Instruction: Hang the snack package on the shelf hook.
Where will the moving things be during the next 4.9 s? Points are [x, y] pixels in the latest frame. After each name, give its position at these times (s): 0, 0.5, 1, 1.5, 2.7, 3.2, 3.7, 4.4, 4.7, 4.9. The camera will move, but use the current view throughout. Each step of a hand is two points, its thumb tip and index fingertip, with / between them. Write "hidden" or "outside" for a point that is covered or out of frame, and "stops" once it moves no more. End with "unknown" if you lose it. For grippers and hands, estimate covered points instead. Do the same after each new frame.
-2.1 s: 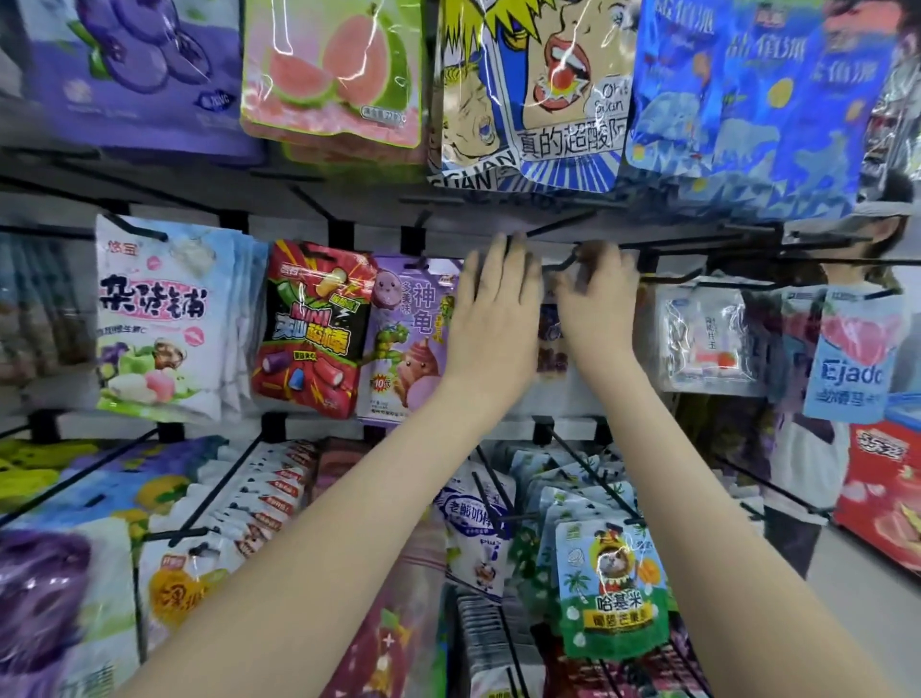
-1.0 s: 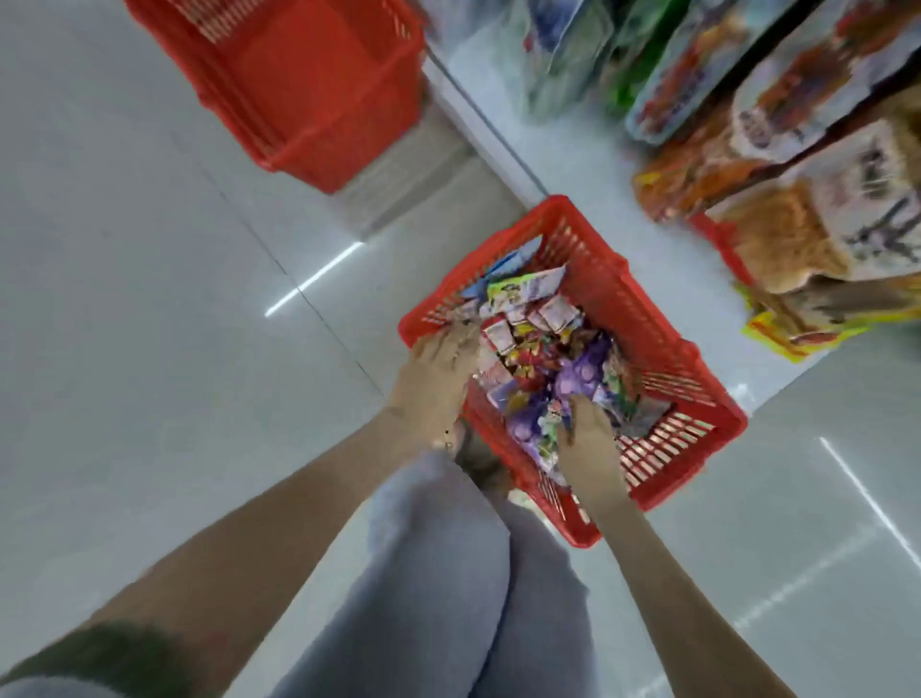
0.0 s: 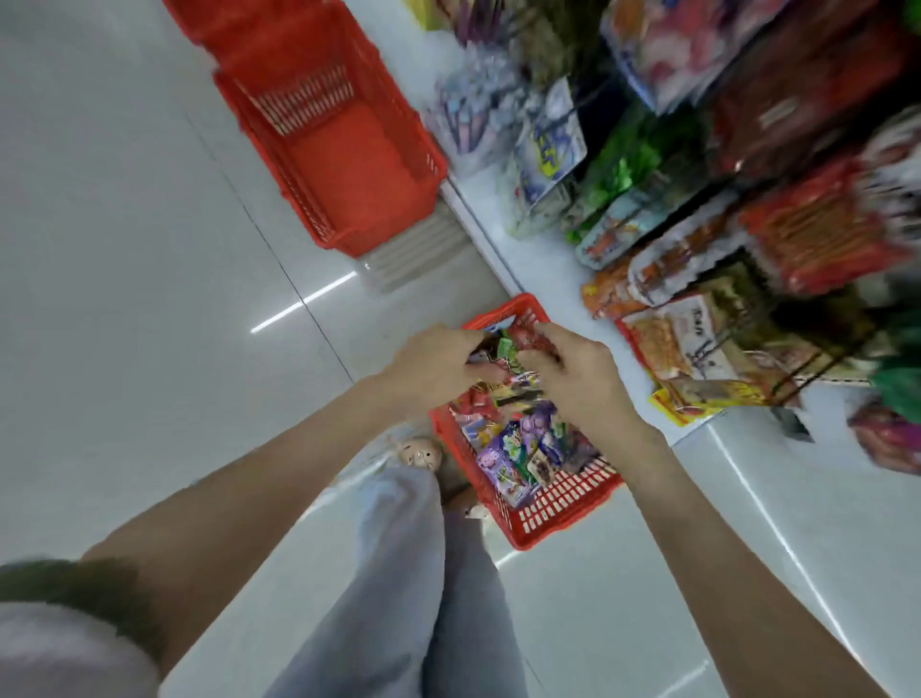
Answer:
red MINI candy packets: [504, 371] outside hidden hidden hidden hidden hidden hidden hidden hidden

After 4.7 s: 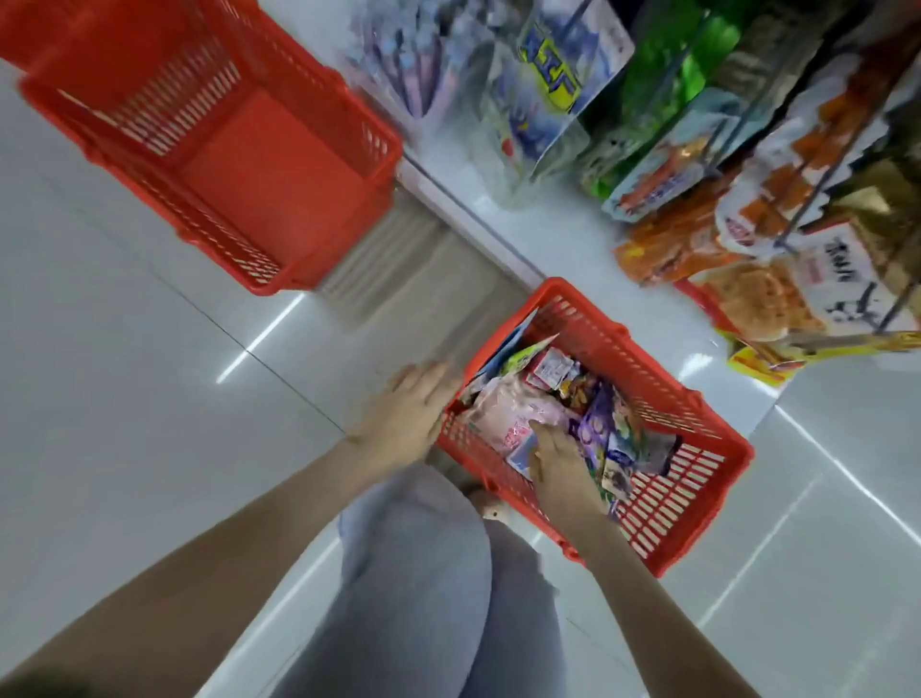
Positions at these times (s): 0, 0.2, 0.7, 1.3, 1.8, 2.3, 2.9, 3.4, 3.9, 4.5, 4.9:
pink candy packet: [511, 413] [511, 413] [508, 420] [669, 359] hidden hidden hidden hidden hidden hidden hidden
left hand: [440, 417]/[448, 392] [478, 412]/[500, 392] [474, 402]/[485, 391] [616, 456]/[593, 369] unknown
right hand: [537, 454]/[535, 424] [530, 434]/[521, 388] [534, 430]/[537, 407] [663, 410]/[643, 405] unknown

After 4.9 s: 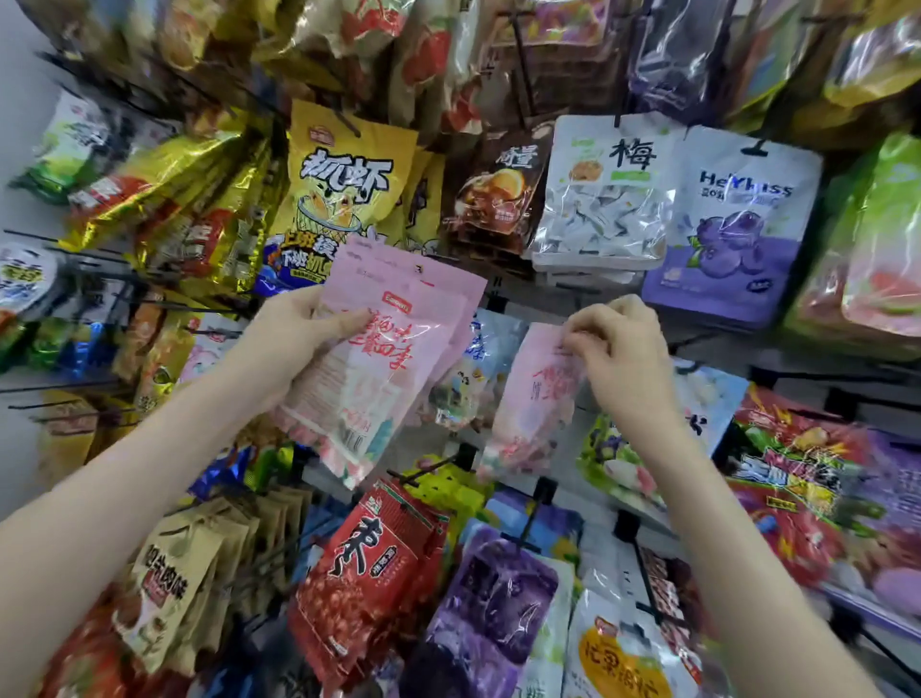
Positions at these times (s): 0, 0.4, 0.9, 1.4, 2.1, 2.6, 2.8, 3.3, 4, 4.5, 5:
pink candy packet: [532, 403] [509, 372] [522, 388] [540, 396] [522, 346] [522, 346] [522, 346] [522, 346] [522, 346] hidden hidden
pink candy packet: hidden hidden hidden hidden [491, 402] [564, 433] [530, 420] [512, 395] [530, 457] [564, 404] [558, 406]
pink candy packet: [374, 360] [390, 371] [421, 375] [398, 381] [430, 416] [446, 410] [470, 416] [463, 427] [463, 431] [423, 366] [426, 384]
left hand: [376, 315]/[373, 304] [387, 328]/[392, 317] [413, 336]/[416, 324] [385, 341]/[389, 326] [427, 374]/[444, 363] [438, 365]/[442, 360] [463, 373]/[464, 371] [478, 372]/[489, 375] [483, 387]/[476, 394] [401, 326]/[399, 334] [404, 342]/[404, 350]
right hand: [574, 340]/[561, 338] [566, 320]/[554, 317] [583, 325]/[564, 320] [590, 344]/[573, 335] [498, 364]/[484, 376] [610, 383]/[606, 412] [545, 390]/[533, 399] [487, 412]/[494, 357] [547, 382]/[572, 384] [592, 332]/[594, 347] [583, 326]/[615, 364]

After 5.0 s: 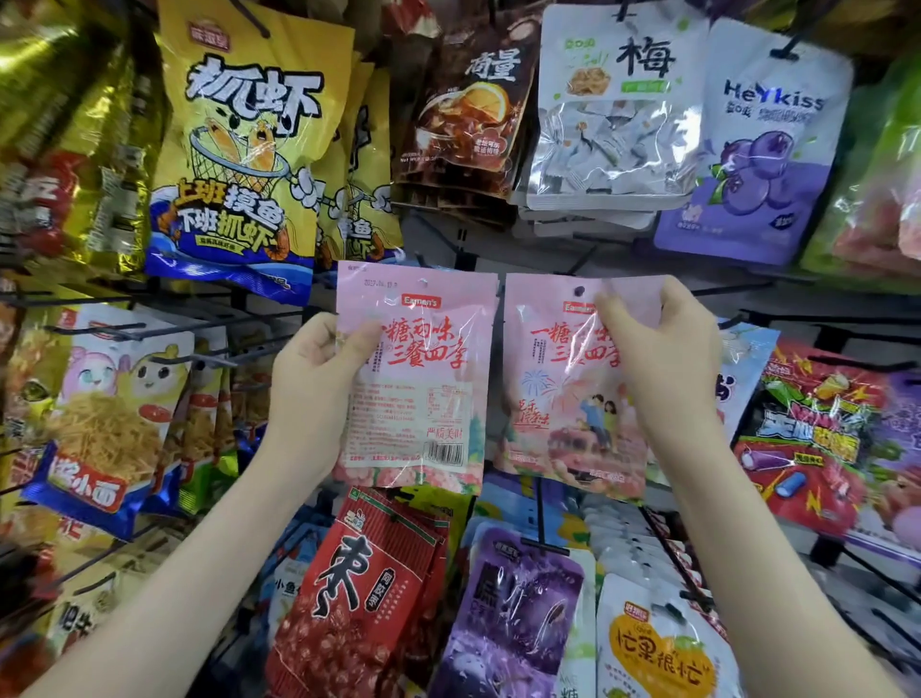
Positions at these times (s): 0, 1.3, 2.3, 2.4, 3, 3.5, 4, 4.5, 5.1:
pink candy packet: [578, 386] [571, 426] [571, 426] [571, 426] hidden hidden hidden hidden hidden
pink candy packet: [413, 377] [458, 436] [472, 411] [480, 412] [554, 395] [557, 382] [557, 364] [562, 363] [550, 367]
left hand: [378, 326]/[377, 335] [449, 366]/[437, 359] [444, 352]/[460, 348] [456, 351]/[468, 347] [533, 326]/[543, 329] [539, 291]/[504, 333] [547, 375]/[550, 299] [573, 389]/[570, 331] [540, 541]/[535, 495]
right hand: [603, 284]/[645, 329] [499, 340]/[494, 349] [497, 317]/[494, 329] [509, 324]/[505, 332] [577, 301]/[577, 304] [587, 278]/[577, 281] [587, 316]/[594, 303] [645, 373]/[673, 340] [569, 537]/[570, 478]

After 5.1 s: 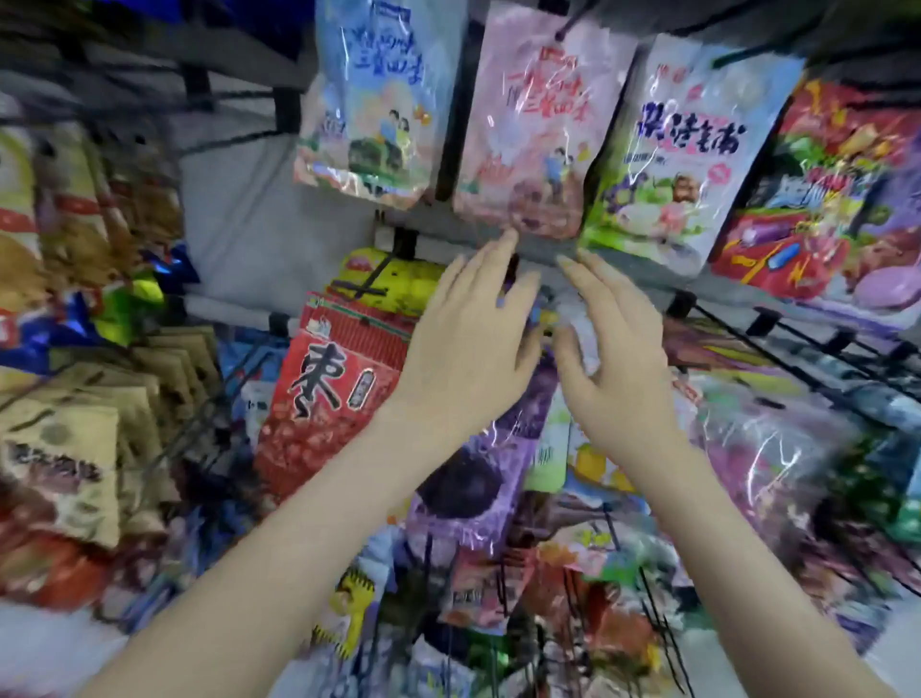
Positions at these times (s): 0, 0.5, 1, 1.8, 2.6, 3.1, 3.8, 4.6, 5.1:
white and yellow mango candy packet: hidden outside outside outside outside outside [879, 662] outside outside
left hand: [531, 325]/[523, 281] outside outside outside outside outside [884, 551]/[850, 518] outside outside
right hand: [564, 316]/[567, 257] outside outside outside outside outside [879, 522]/[859, 527] outside outside

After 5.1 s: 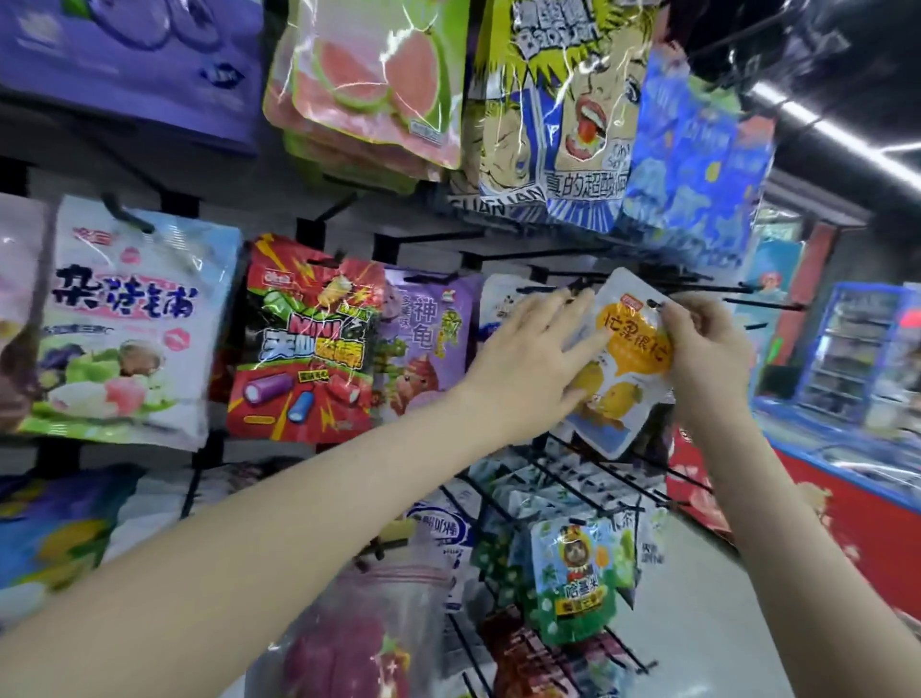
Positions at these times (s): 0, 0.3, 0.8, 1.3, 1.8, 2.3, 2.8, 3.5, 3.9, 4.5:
white and yellow mango candy packet: [622, 363] [627, 363] [567, 357] [562, 350] [546, 336] [540, 330] [548, 329] [557, 352] hidden hidden
left hand: [571, 389]/[585, 332] [551, 376]/[574, 326] [496, 386]/[515, 331] [519, 377]/[534, 320] [492, 373]/[521, 325] [490, 369]/[513, 320] [486, 370]/[507, 323] [505, 450]/[516, 387] outside outside
right hand: [667, 302]/[664, 299] [667, 297]/[661, 294] [595, 305]/[586, 295] [548, 362]/[590, 316] [509, 360]/[541, 311] [490, 352]/[529, 316] [491, 366]/[532, 305] [535, 421]/[536, 378] outside outside

